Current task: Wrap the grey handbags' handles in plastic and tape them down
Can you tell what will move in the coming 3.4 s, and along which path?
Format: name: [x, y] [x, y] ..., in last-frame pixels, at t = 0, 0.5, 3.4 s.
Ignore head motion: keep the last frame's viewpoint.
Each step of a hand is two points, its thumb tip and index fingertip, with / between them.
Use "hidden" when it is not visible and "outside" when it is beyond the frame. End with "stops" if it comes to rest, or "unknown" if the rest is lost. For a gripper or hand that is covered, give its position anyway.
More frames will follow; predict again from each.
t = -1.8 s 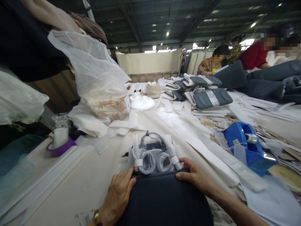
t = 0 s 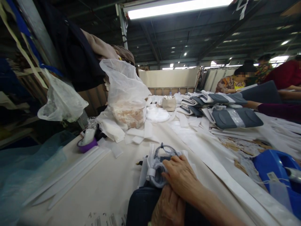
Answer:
grey handbag with wrapped straps: [162, 195] [163, 191] [166, 176]
left hand: [180, 199]/[185, 189] [174, 196]/[181, 185] [172, 163]/[173, 168]
right hand: [167, 171]/[164, 170] [163, 168]/[161, 161] [247, 202]/[242, 190]

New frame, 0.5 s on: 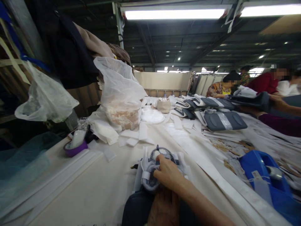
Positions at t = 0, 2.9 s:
grey handbag with wrapped straps: [159, 196] [161, 180]
left hand: [170, 200]/[177, 188] [168, 166]/[168, 170]
right hand: [159, 172]/[157, 164] [237, 201]/[232, 189]

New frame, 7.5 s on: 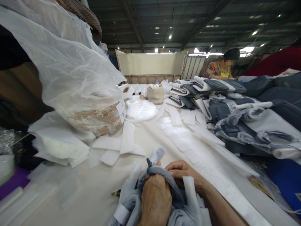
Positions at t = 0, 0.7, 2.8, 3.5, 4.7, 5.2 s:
grey handbag with wrapped straps: [160, 207] outside outside outside outside outside
translucent plastic strip: [159, 156] [165, 182] outside outside outside outside
left hand: [161, 176]/[167, 177] [162, 189]/[166, 200] outside/[150, 212] outside outside outside
right hand: [168, 172]/[164, 174] [175, 199]/[168, 181] outside unknown

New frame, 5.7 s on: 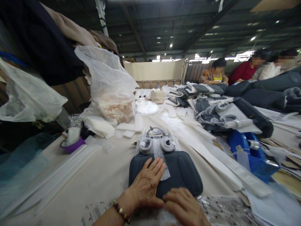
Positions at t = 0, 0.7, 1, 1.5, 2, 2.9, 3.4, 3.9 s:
left hand: [166, 205]/[166, 166] [165, 206]/[166, 167] [166, 210]/[169, 181] [158, 209]/[163, 168] [161, 206]/[165, 169] stops
right hand: [165, 200]/[162, 189] [166, 146]/[166, 146] [162, 171]/[153, 165] [172, 180]/[160, 175] [177, 156]/[180, 156] outside/[165, 224] unknown

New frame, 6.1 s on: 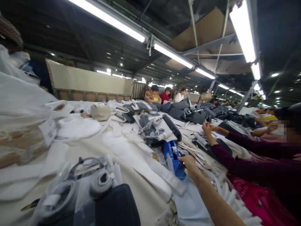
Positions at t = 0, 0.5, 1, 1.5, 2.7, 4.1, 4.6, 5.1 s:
translucent plastic strip: hidden hidden [85, 218] [82, 222] [80, 221] hidden hidden hidden
piece of clear tape: hidden [186, 173] [181, 186] outside outside [83, 225] stops
piece of clear tape: hidden hidden hidden hidden hidden [182, 157] [185, 177] [183, 190]

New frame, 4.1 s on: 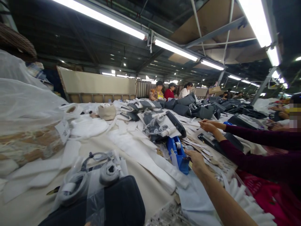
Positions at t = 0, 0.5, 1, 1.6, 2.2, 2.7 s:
translucent plastic strip: hidden hidden hidden [93, 208] [97, 224] [92, 211]
piece of clear tape: [185, 153] [188, 171] [185, 183] outside [90, 223] outside
right hand: [184, 148]/[183, 150] [188, 171]/[188, 177] [189, 186]/[192, 193] [103, 221]/outside [92, 215]/[94, 207] [94, 212]/[90, 219]

